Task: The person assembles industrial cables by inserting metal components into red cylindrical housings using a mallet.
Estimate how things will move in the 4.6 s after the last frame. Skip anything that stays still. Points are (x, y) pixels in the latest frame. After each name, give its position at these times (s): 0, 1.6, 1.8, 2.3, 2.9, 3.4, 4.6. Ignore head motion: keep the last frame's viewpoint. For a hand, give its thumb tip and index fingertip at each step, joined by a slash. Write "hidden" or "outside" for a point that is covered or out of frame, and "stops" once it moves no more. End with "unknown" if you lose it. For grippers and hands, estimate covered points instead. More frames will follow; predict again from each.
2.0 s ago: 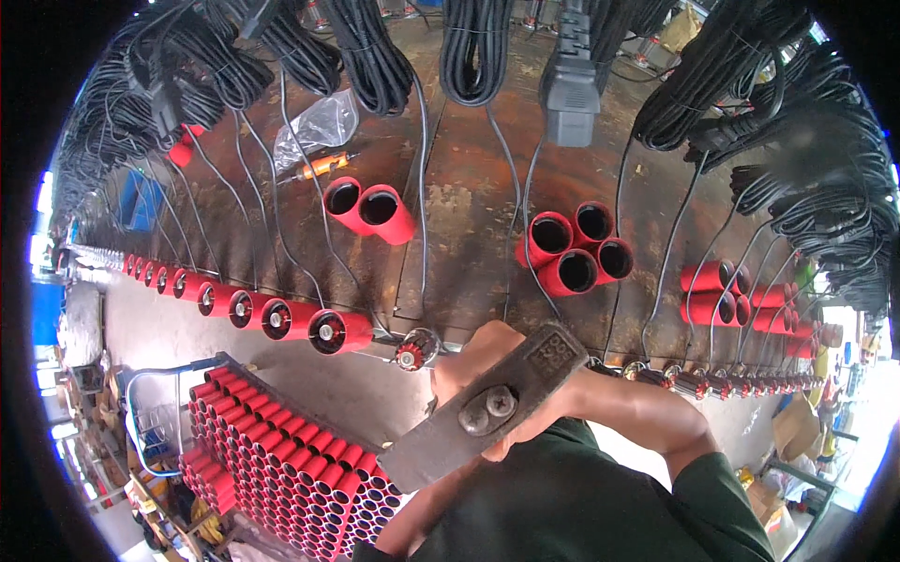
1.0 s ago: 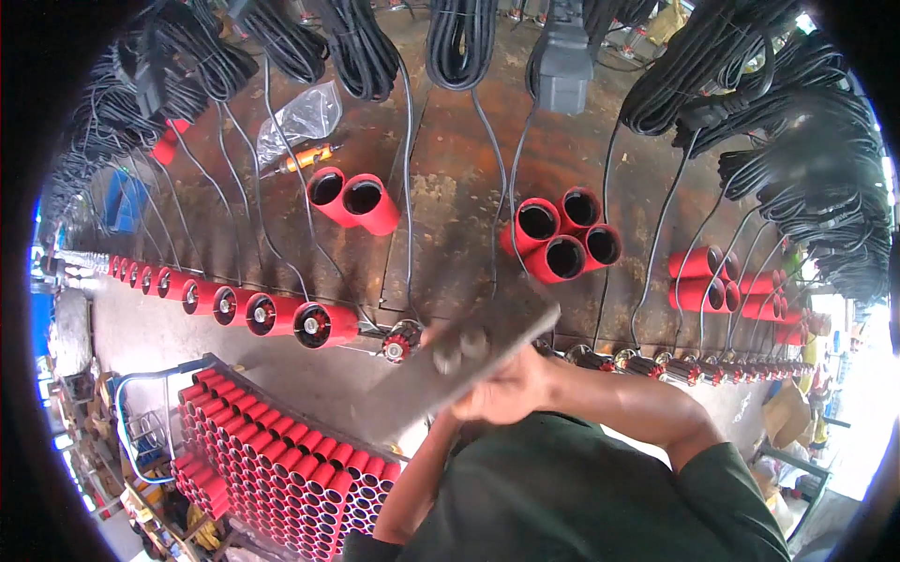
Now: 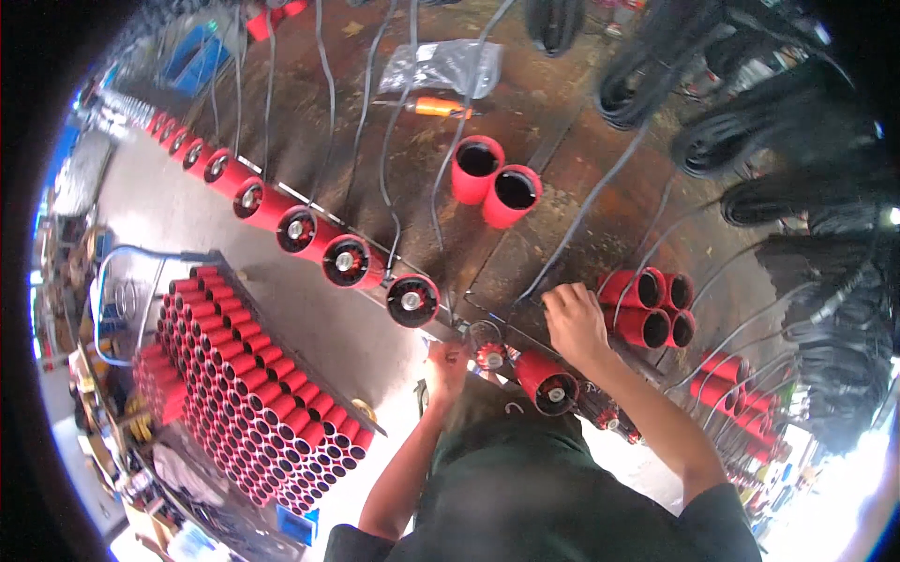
metal motor component with cable: (487, 347) (490, 343) (483, 344) (484, 341) (483, 365) (491, 353) (501, 338)
left hand: (459, 351)/(458, 343) (464, 343)/(461, 339) (466, 342)/(466, 338) (469, 350)/(473, 349) (470, 371)/(471, 373) (478, 356)/(478, 355) (470, 342)/(466, 340)
right hand: (553, 316)/(550, 302) (482, 321)/(481, 316) (482, 318)/(482, 313) (479, 319)/(475, 312) (503, 347)/(496, 344) (518, 342)/(514, 336) (506, 325)/(503, 314)

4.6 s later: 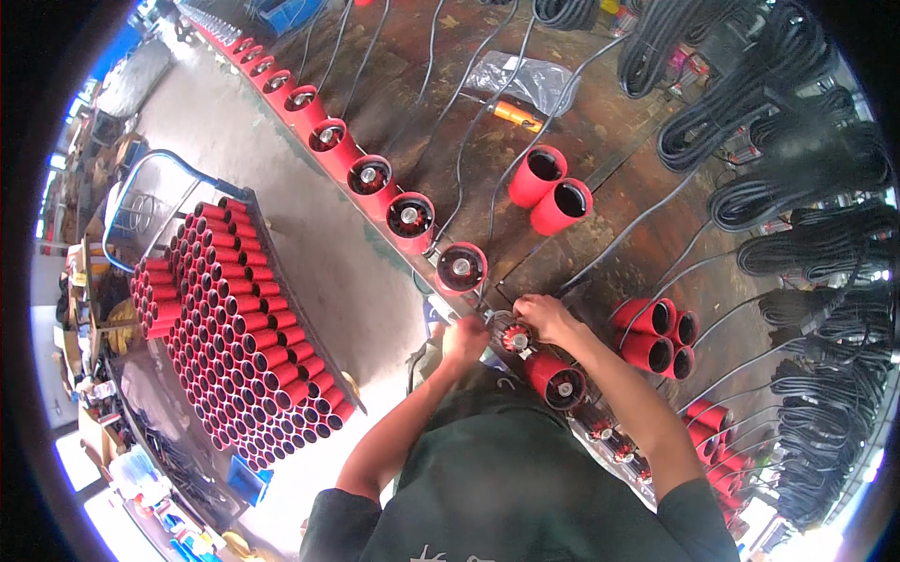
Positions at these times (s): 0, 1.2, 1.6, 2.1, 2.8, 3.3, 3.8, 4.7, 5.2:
hammer with steel head: hidden hidden hidden (630, 361) (630, 361) (621, 372) (661, 396) (752, 453) (706, 434)
metal motor component with cable: (513, 334) (510, 341) (507, 342) (499, 334) (494, 329) (507, 330) stops
red cylindrical housing: (539, 173) (539, 173) (539, 173) (539, 173) (539, 173) (539, 173) (533, 177) (563, 265) (565, 379)
left hand: (481, 334)/(477, 332) (483, 343)/(481, 328) (477, 343)/(482, 336) (475, 335)/(474, 332) (470, 331)/(470, 326) (479, 325)/(483, 320) (524, 188)/(541, 145) (578, 296)/(565, 217) (575, 398)/(576, 328)
right hand: (518, 325)/(517, 315) (494, 319)/(502, 316) (502, 312)/(510, 307) (523, 322)/(522, 316) (513, 321)/(515, 313) (576, 330)/(584, 312) (615, 354)/(629, 346) (848, 469)/(827, 484) (855, 441)/(823, 466)

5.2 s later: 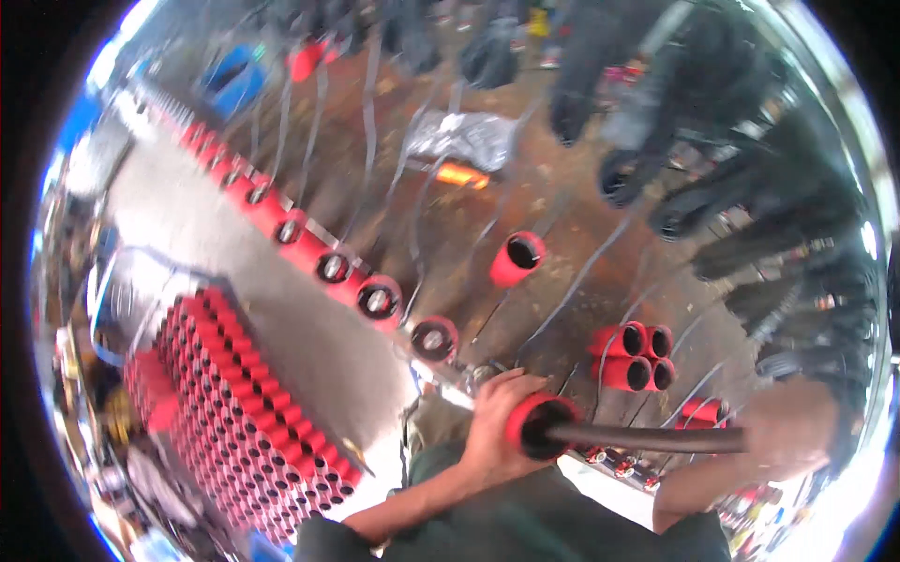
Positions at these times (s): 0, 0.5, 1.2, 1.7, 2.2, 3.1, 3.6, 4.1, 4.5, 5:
hammer with steel head: (689, 440) (593, 424) (574, 419) (620, 428) (684, 432) (723, 457) (745, 479) (709, 487) (704, 485) (716, 458)
red cylindrical housing: (540, 426) hidden hidden (483, 393) (493, 392) stops
red cylindrical housing: (517, 259) (517, 259) (517, 259) (517, 259) (517, 259) (602, 441) (656, 485) (644, 468) (633, 453) (664, 481)
left hand: (554, 439)/(539, 382) (541, 421)/(510, 385) (492, 415)/(549, 426) (502, 410)/(485, 369) (479, 351)/(484, 321) (615, 436)/(579, 394) (657, 494)/(664, 459) (639, 481)/(628, 447) (646, 465)/(638, 440) (672, 469)/(676, 439)
right hand: (837, 415)/(806, 446) (607, 434)/(576, 434) (548, 413)/(534, 408) (671, 435)/(608, 423) (769, 477)/(723, 444) (806, 468)/(788, 479) (832, 461)/(817, 480) (745, 490)/(702, 492) (749, 486)/(700, 486) (721, 456)/(696, 470)

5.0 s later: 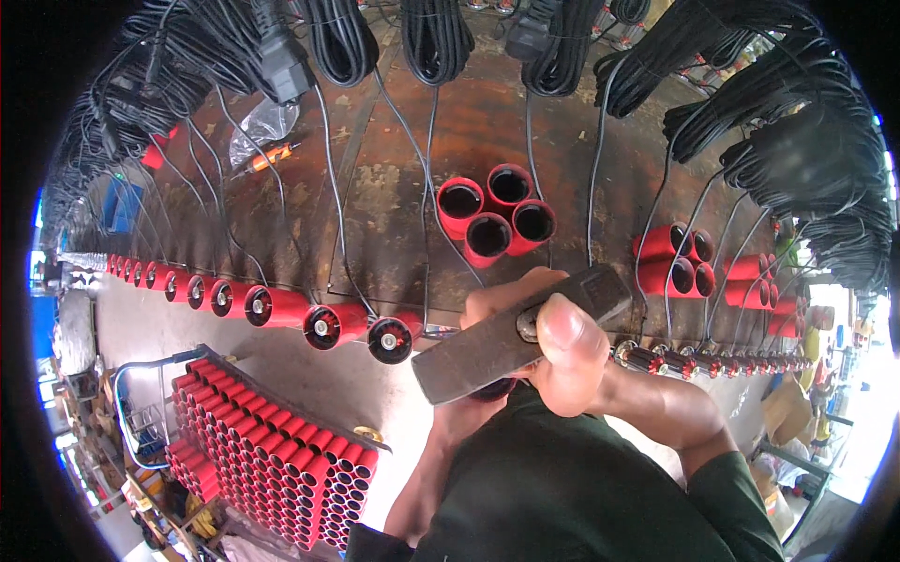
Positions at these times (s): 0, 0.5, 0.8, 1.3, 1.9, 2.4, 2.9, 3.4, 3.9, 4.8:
hammer with steel head: (517, 334) (515, 365) (517, 386) (626, 374) (695, 406) (725, 370) (775, 304) (739, 366) (680, 389) (625, 377)
red cylindrical housing: (489, 386) (485, 367) (483, 360) (481, 351) stops
red cylindrical housing: (487, 239) (487, 239) (487, 239) (487, 239) (492, 238) (501, 260) (623, 348) (607, 384) hidden hidden
left hand: (511, 363)/(513, 310) (522, 361)/(526, 309) (523, 368)/(526, 316) (487, 361)/(477, 323) (508, 264)/(469, 241) (506, 281)/(482, 235) (655, 377)/(605, 296) (623, 391)/(597, 348) (600, 382)/(560, 346) (538, 348)/(563, 369)
right hand: (497, 332)/(498, 364) (493, 377)/(510, 387) (509, 401)/(517, 405) (641, 372)/(589, 385) (799, 415)/(735, 424) (828, 360)/(773, 379) (889, 305)/(872, 336) (894, 326)/(858, 361) (709, 399)/(649, 402) (604, 396)/(612, 392)

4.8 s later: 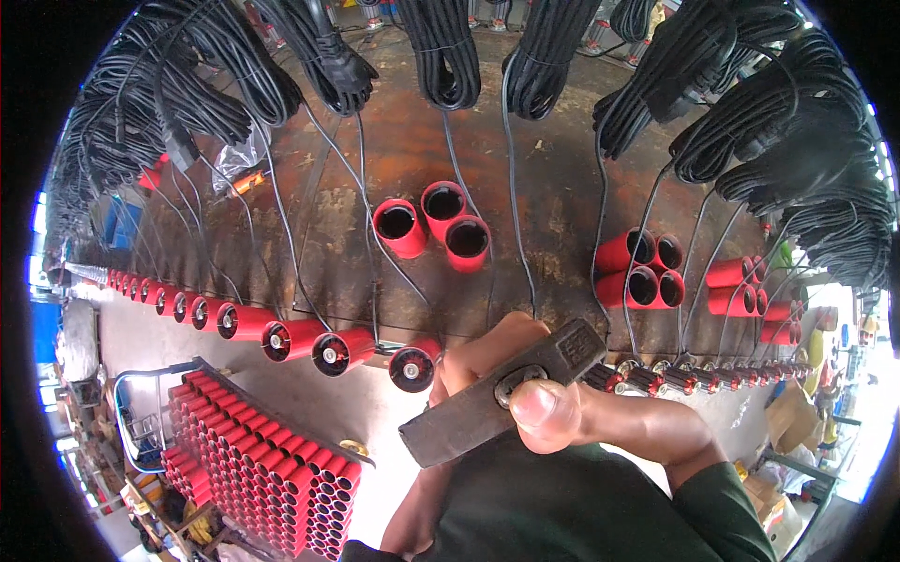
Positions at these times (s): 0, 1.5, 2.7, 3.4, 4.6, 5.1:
hammer with steel head: (502, 393) (697, 353) (718, 423) (769, 356) (683, 423) (672, 426)
red cylindrical housing: (399, 228) (399, 228) (408, 232) (567, 385) hidden hidden
left hand: (433, 357)/(453, 379) (502, 395)/(468, 347) (417, 238)/(384, 212) (604, 394)/(563, 358) (619, 405)/(606, 382) (627, 474)/(663, 399)
right hand: (473, 411)/(485, 408) (776, 333)/(682, 358) (802, 421)/(756, 435) (850, 332)/(816, 356) (744, 437)/(667, 433) (680, 462)/(656, 437)

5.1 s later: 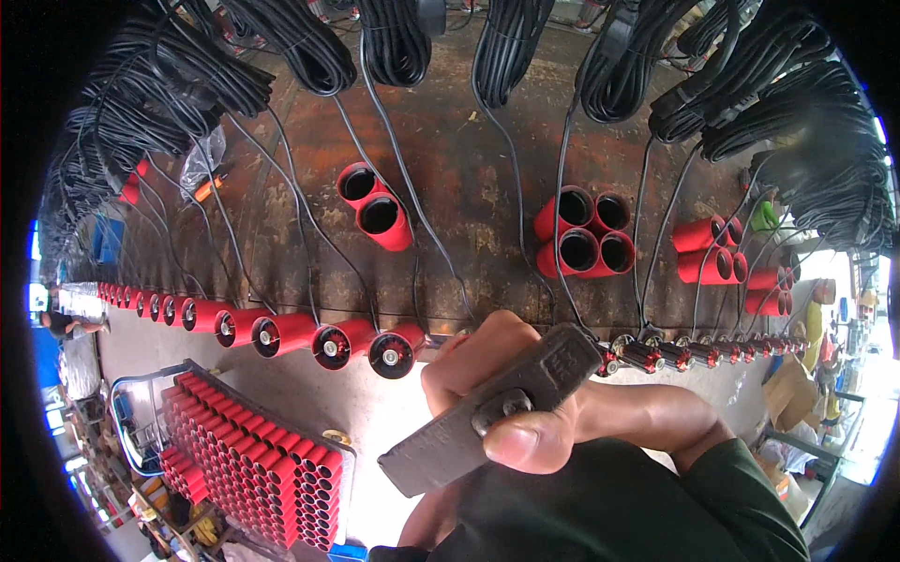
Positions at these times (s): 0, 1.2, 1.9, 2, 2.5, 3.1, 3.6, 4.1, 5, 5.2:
hammer with steel head: (489, 410) (451, 397) (688, 339) (680, 363) (693, 401) (771, 328) (761, 362) (682, 397) (676, 392) (690, 400)
red cylindrical housing: (384, 222) (384, 222) (384, 222) (375, 225) (417, 251) (460, 337) (596, 393) hidden hidden hidden
left hand: (414, 463)/(489, 374) (482, 361)/(465, 347) (399, 295)/(379, 274) (385, 249)/(349, 230) (418, 269)/(399, 225) (508, 367)/(457, 306) (615, 394)/(581, 355) (612, 373)/(580, 352) (571, 361)/(548, 351) (571, 361)/(541, 341)
right hand: (472, 462)/(488, 423) (403, 453)/(445, 433) (810, 310)/(745, 347) (808, 330)/(745, 364) (807, 396)/(751, 413) (881, 313)/(866, 341) (887, 335)/(865, 348) (712, 415)/(664, 406) (715, 421)/(648, 404) (732, 415)/(661, 406)

